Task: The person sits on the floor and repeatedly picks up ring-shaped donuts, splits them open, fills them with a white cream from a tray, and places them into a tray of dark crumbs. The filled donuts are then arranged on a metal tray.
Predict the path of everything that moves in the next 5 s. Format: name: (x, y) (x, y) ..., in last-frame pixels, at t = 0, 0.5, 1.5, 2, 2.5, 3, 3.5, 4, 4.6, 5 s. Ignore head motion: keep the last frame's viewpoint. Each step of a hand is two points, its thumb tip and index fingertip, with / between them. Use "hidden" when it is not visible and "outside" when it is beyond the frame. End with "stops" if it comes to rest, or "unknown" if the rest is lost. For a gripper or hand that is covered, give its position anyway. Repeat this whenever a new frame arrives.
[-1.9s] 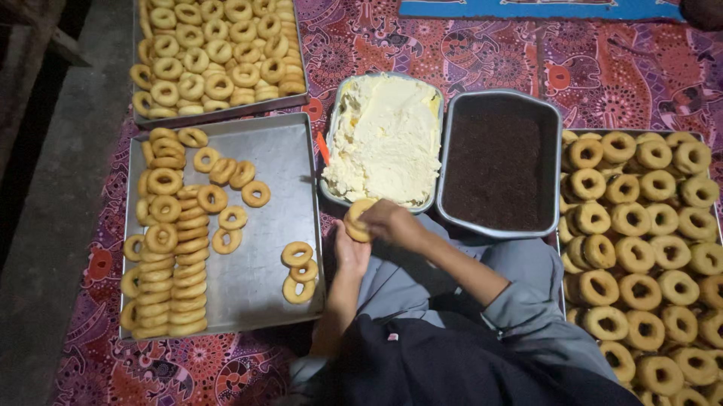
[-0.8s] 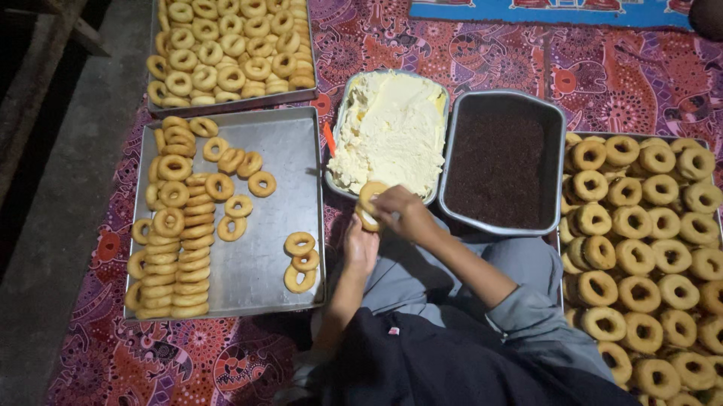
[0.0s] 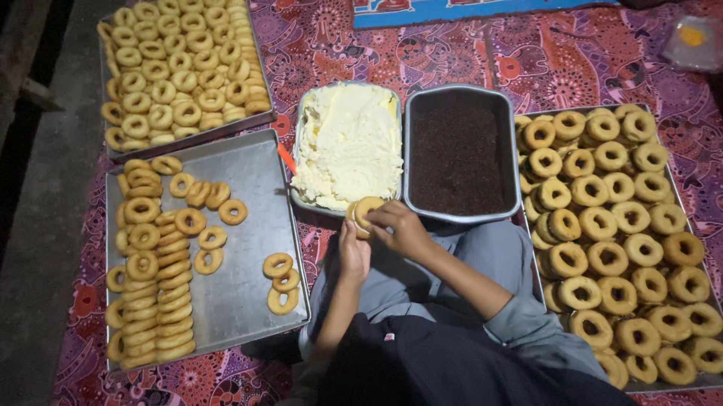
golden ring donut: (358, 221) (363, 216) (440, 158) (462, 162) (672, 287) (648, 369) hidden hidden hidden hidden
golden ring donut: (371, 212) (386, 212) (468, 180) (456, 176) (662, 297) hidden hidden hidden hidden hidden
golden ring donut: (285, 280) (285, 280) (285, 280) (285, 280) (285, 280) (285, 280) (284, 287) (352, 246) (344, 193) (344, 186)
golden ring donut: (282, 300) (282, 300) (282, 300) (282, 300) (282, 300) (282, 300) (290, 304) (332, 280) (326, 240) (328, 232)
left hand: (348, 220)/(357, 208) (348, 223)/(361, 208) (442, 155)/(438, 149) (445, 169)/(456, 160) (381, 193)/(382, 182) (268, 273)/(253, 274) (292, 291)/(276, 277) (328, 276)/(321, 250) (303, 233)/(320, 232) (307, 234)/(324, 222)
right hand: (371, 229)/(368, 217) (386, 231)/(383, 218) (480, 179)/(476, 173) (478, 163)/(490, 149) (668, 300)/(673, 288) (658, 361)/(652, 360) (653, 317)/(687, 321) (358, 254)/(354, 234) (345, 208)/(340, 202) (342, 207)/(339, 199)

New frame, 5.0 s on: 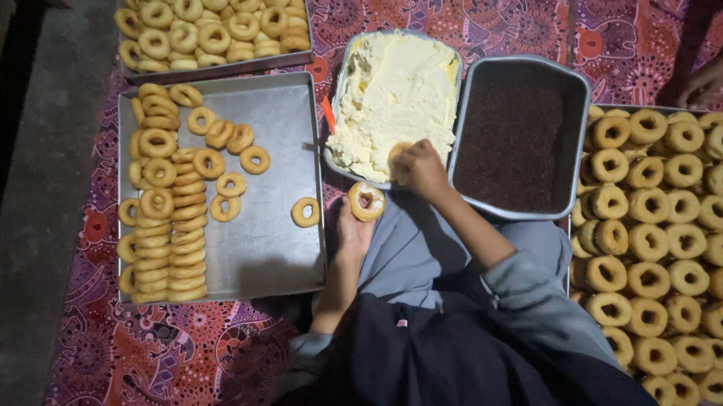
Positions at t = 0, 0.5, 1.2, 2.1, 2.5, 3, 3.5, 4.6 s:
golden ring donut: (401, 158) (314, 207) (352, 214) (234, 249) outside stops
golden ring donut: (366, 201) (320, 221) (347, 203) (245, 246) outside stops
half-filled metal tray of donuts: (220, 188) (220, 188) (220, 188) (233, 197) (236, 185) (279, 206) (378, 153) (572, 198)
left hand: (343, 199)/(361, 188) (306, 218)/(320, 202) (334, 208)/(348, 194) (221, 234)/(212, 235) (130, 251)/(135, 261) (141, 288)/(176, 273) (165, 154)/(197, 129) (491, 158)/(485, 151)
right hand: (392, 180)/(391, 170) (327, 213)/(322, 206) (366, 223)/(359, 208) (325, 246)/(331, 227) (327, 236)/(327, 222) (385, 231)/(394, 222) (549, 236)/(558, 187) (567, 325)/(562, 313)

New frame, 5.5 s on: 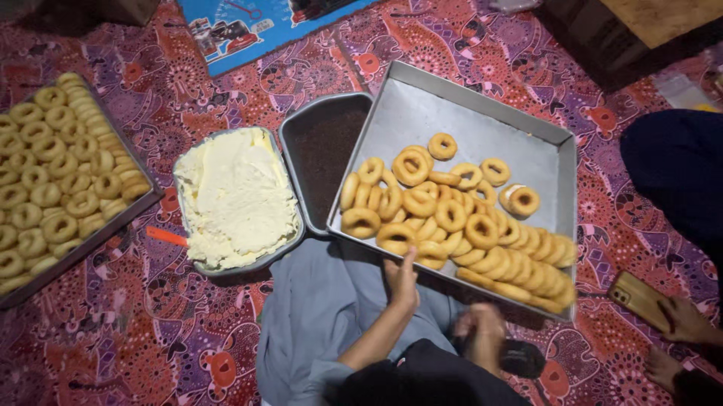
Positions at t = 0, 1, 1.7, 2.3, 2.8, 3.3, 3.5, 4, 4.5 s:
half-filled metal tray of donuts: (463, 192) (540, 223) (532, 217) stops
full metal tray of plain donuts: (54, 186) (54, 186) (54, 186) (18, 171) (43, 231) (62, 322) (79, 334) (101, 344) (101, 367)
left hand: (413, 249)/(400, 240) (244, 327)/(254, 322) (144, 273)/(125, 270) (110, 236)/(91, 232) (129, 281)/(110, 280) (191, 333)/(173, 344) (203, 344)/(184, 358) (218, 364)/(203, 378) (319, 308)/(293, 289)
right hand: (489, 302)/(480, 305) (564, 300)/(558, 296) (456, 257)/(462, 243) (469, 264)/(468, 250) (491, 281)/(485, 268) (470, 295)/(481, 292) (465, 298)/(473, 288) (466, 305)/(471, 304) (378, 218)/(370, 224)

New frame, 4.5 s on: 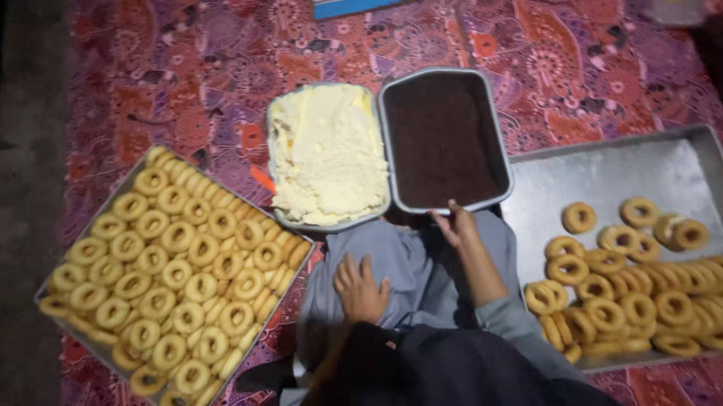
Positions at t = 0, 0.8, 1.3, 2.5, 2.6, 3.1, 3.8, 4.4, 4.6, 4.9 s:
orange-handled spatula: (263, 179) hidden hidden (390, 200) (387, 203) (342, 201) (358, 200) (360, 194) (339, 206) (295, 184)
left hand: (387, 280)/(365, 257) (363, 242)/(323, 231) (361, 244)/(325, 234) (352, 248)/(324, 238) (352, 249)/(324, 239) (348, 255)/(325, 245) (345, 258)/(323, 249) (355, 257)/(336, 248) (351, 249)/(332, 238) (373, 250)/(364, 233)
right hand: (452, 200)/(441, 204) (277, 220)/(275, 205) (299, 167)/(304, 165) (399, 210)/(400, 204) (394, 213)/(395, 207) (361, 229)/(359, 204) (375, 217)/(363, 196) (373, 219)/(366, 196) (371, 225)/(355, 204) (313, 172)/(310, 166)

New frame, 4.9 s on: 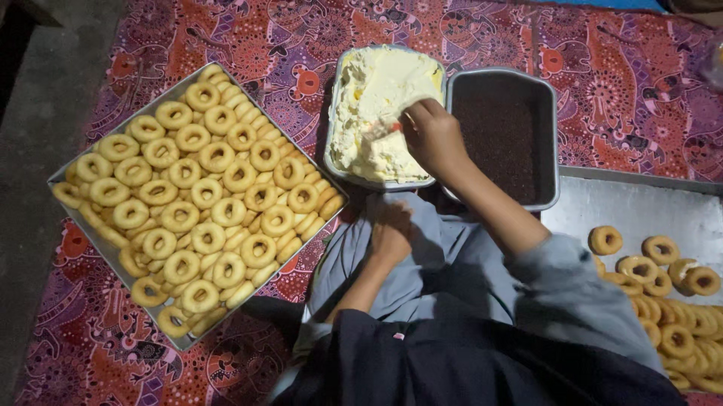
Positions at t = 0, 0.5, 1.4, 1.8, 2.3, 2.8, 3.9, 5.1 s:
orange-handled spatula: (392, 127) (327, 131) hidden hidden (398, 110) (425, 130) hidden (335, 128)
left hand: (411, 225)/(407, 206) (374, 215)/(365, 210) (367, 212)/(361, 211) (362, 213)/(356, 209) (364, 213)/(358, 214) (363, 214)/(357, 214) (370, 216)/(362, 201) (371, 208)/(365, 217)
right hand: (402, 126)/(403, 118) (292, 140)/(283, 128) (315, 68)/(312, 62) (327, 136)/(334, 128) (432, 114)/(414, 115) (440, 157)/(432, 145) (312, 131)/(301, 101) (587, 238)/(597, 237)

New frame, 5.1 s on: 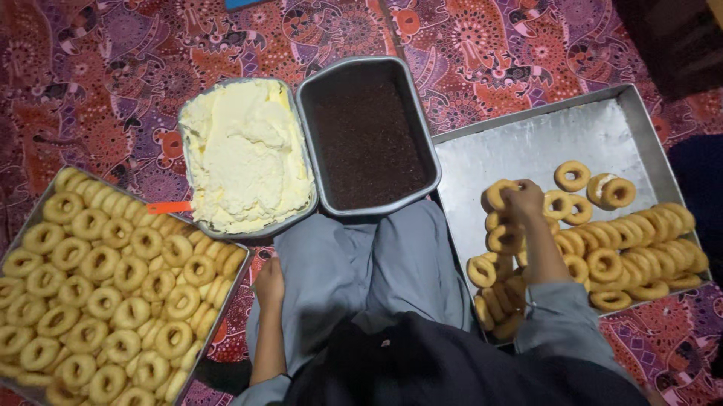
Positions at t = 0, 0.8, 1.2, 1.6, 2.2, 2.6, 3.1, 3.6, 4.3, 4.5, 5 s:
golden ring donut: (503, 195) (317, 283) (341, 289) (321, 293) (303, 306) (323, 304) (295, 284) (264, 272) (263, 254) (259, 255) (272, 251)
golden-brown ring donut: (507, 238) (401, 301) (385, 299) (385, 294) (386, 288) (355, 280) (293, 286) (246, 261) (240, 226) (242, 223) (261, 242)
left hand: (275, 255)/(280, 262) (316, 281)/(304, 250) (323, 277)/(342, 269) (299, 283)/(331, 268) (263, 292)/(305, 274) (313, 295)/(325, 283) (271, 275)/(296, 257) (240, 275)/(261, 257) (236, 262)/(255, 241) (235, 267)/(253, 242) (253, 254)/(271, 233)
right hand: (498, 194)/(510, 186) (389, 293)/(384, 282) (389, 287)/(363, 285) (384, 282)/(355, 286) (386, 276)/(354, 269) (361, 259)/(323, 248) (297, 269)/(301, 253) (264, 257)/(251, 246) (260, 238)/(248, 229) (260, 236)/(251, 225) (280, 249)/(273, 236)

